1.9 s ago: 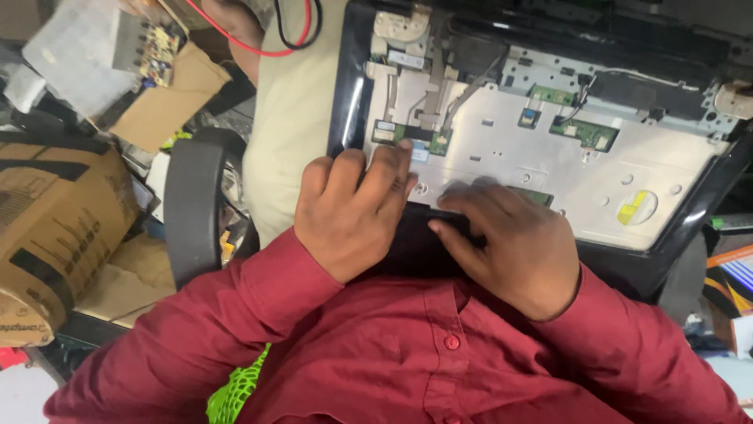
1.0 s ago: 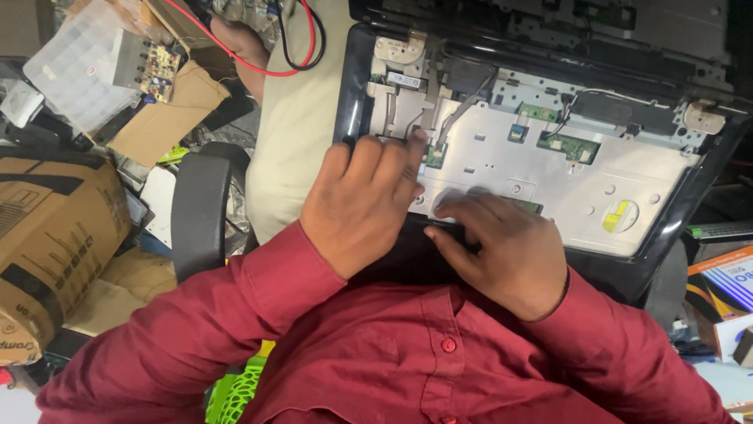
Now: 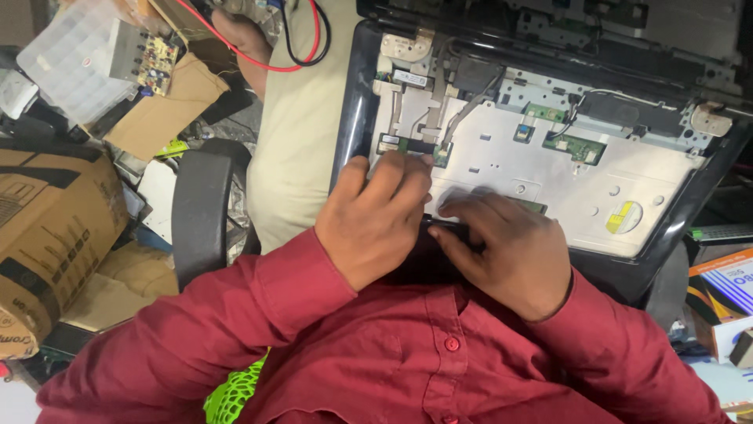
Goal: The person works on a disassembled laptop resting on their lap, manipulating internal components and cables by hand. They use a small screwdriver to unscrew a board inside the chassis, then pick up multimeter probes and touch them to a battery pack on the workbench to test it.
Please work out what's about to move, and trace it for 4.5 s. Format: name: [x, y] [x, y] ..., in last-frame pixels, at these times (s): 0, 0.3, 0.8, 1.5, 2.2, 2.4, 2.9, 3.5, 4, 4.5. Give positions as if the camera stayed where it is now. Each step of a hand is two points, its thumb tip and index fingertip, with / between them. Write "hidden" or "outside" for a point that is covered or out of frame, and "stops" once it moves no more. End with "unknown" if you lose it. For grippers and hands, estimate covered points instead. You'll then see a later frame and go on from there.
disassembled laptop with blue lid: [524, 137] [524, 137] [524, 137] [581, 174] [450, 159] [418, 107] [515, 38] [525, 5] outside outside
left hand: [410, 201]/[416, 169] [411, 192]/[413, 149] [410, 198]/[412, 154] unknown
right hand: [437, 231]/[449, 212] [434, 233]/[446, 215] [428, 237]/[437, 216] [420, 246]/[426, 226] unknown

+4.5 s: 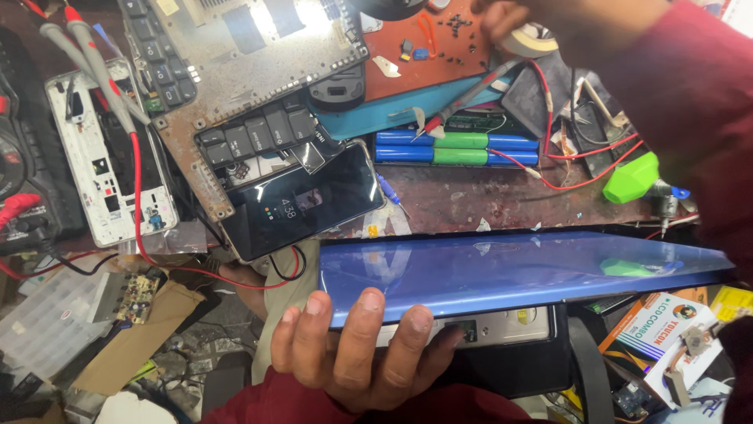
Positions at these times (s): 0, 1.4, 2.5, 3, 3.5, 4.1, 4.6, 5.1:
disassembled laptop with blue lid: [465, 306] [450, 302] hidden [463, 310] [457, 288] stops
small blue screwdriver: hidden hidden [500, 416] [484, 411] [479, 378] [420, 381] [438, 389] [442, 391]
left hand: [452, 335]/[416, 305] [394, 280]/[417, 263] unknown

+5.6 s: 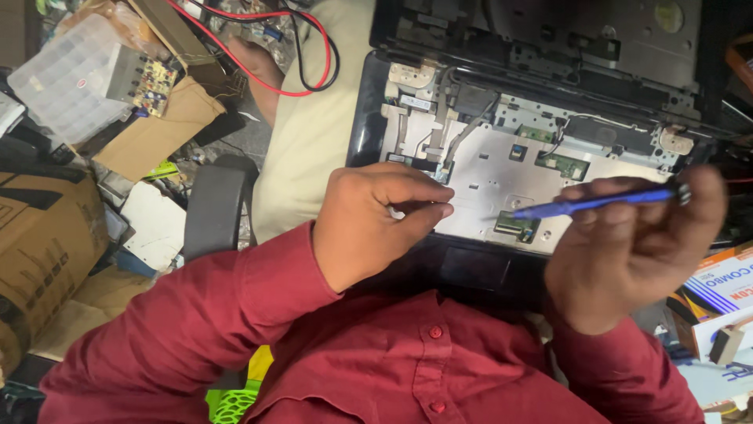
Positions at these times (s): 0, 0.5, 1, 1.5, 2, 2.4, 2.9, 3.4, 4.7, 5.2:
small blue screwdriver: [582, 205] [547, 239] [528, 236] [484, 116] [483, 100] [488, 100] [537, 120] [505, 101] [465, 104] [461, 101]
left hand: [442, 210]/[446, 192] [445, 219]/[453, 200] [449, 220]/[454, 197] [450, 121]/[439, 94] [448, 110]/[466, 44] [437, 89]/[445, 58] [442, 89]/[453, 59] [443, 91]/[463, 56] [427, 96]/[453, 65] [422, 94]/[444, 69]
right hand: [623, 209]/[687, 185] [568, 249]/[649, 248] [549, 241]/[622, 239] [494, 122]/[533, 90] [492, 102]/[524, 79] [504, 105]/[544, 86] [547, 130]/[607, 118] [513, 111]/[559, 89] [473, 100]/[492, 80] [447, 98]/[465, 66]

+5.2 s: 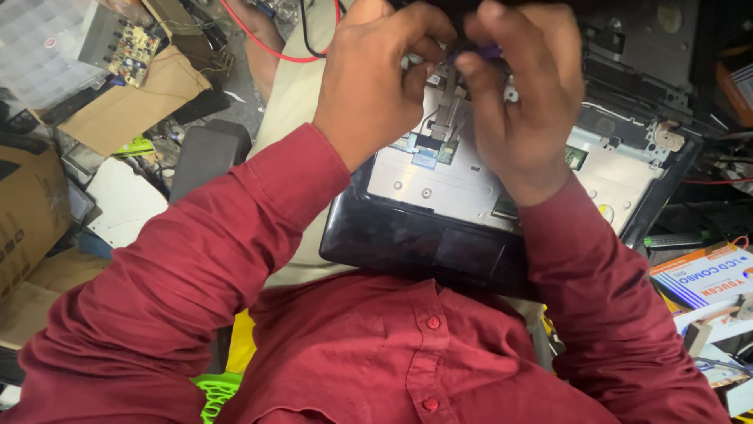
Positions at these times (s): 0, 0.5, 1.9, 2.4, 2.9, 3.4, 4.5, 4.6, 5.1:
disassembled laptop with blue lid: [512, 137] [512, 137] [521, 154] [523, 147] [511, 145] [511, 156] stops
small blue screwdriver: [480, 53] [470, 44] [524, 115] [620, 292] outside [640, 343] [546, 267] [545, 266] [552, 250]
left hand: [438, 47]/[468, 13] [419, 74]/[435, 49] outside outside/[394, 17] [377, 21]/[356, 53] [484, 177]/[487, 169] [526, 218]/[518, 218] [530, 216]/[518, 215] [521, 215]/[513, 215]
right hand: [464, 53]/[492, 9] [440, 70]/[459, 26] [528, 123]/[520, 103] [669, 403]/[691, 393] [695, 417]/[720, 415] [594, 278]/[609, 276] [540, 265]/[536, 236] [540, 263]/[536, 236] [544, 247]/[537, 229]

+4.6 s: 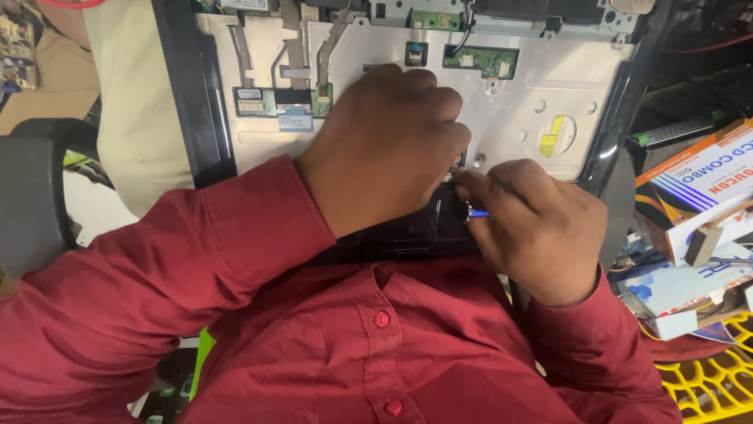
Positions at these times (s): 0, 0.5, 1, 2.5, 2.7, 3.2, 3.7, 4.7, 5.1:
small blue screwdriver: [482, 213] [489, 190] [482, 204] [554, 219] [529, 207] [522, 204] stops
left hand: [448, 156]/[432, 158] [435, 156]/[425, 159] [432, 183]/[427, 175] [448, 173]/[446, 169] [447, 179]/[449, 170] [459, 174]/[451, 169] [454, 172]/[449, 170] [458, 171]/[454, 167] [457, 165]/[451, 162]
right hand: [478, 209]/[465, 177] [480, 187]/[465, 168] [485, 202]/[464, 172] [540, 216]/[580, 224] [516, 213]/[562, 218] [503, 204]/[544, 213] stops

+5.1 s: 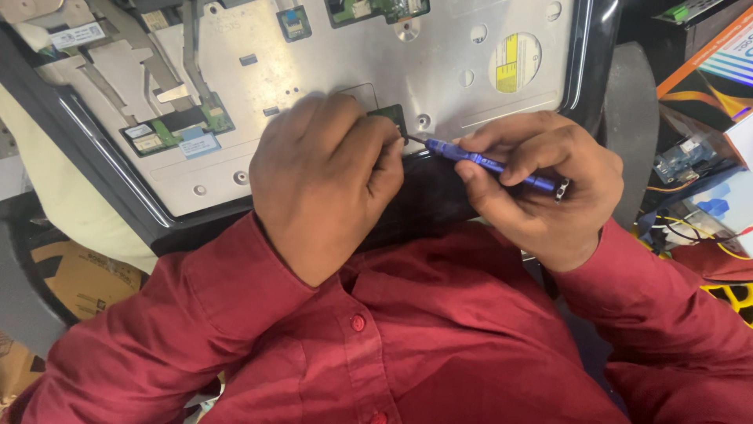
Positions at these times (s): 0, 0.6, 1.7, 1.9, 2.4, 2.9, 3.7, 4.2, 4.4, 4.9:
small blue screwdriver: [486, 164] [495, 161] [488, 158] [488, 157] [489, 158] [490, 157] [491, 157] [493, 157] [494, 158] [501, 153]
left hand: [391, 143]/[380, 143] [395, 145]/[383, 150] [397, 149]/[390, 144] [396, 148]/[392, 143] [399, 147]/[394, 143] [400, 149]/[394, 144] [403, 143]/[398, 138] [405, 144]/[399, 140] [404, 142]/[398, 139] [407, 137]/[403, 123]
right hand: [465, 168]/[513, 172] [478, 166]/[530, 168] [466, 166]/[520, 166] [466, 163]/[520, 165] [468, 162]/[521, 169] [467, 163]/[518, 170] [470, 163]/[523, 168] [472, 162]/[525, 170] [475, 162]/[525, 171] [481, 161]/[537, 161]

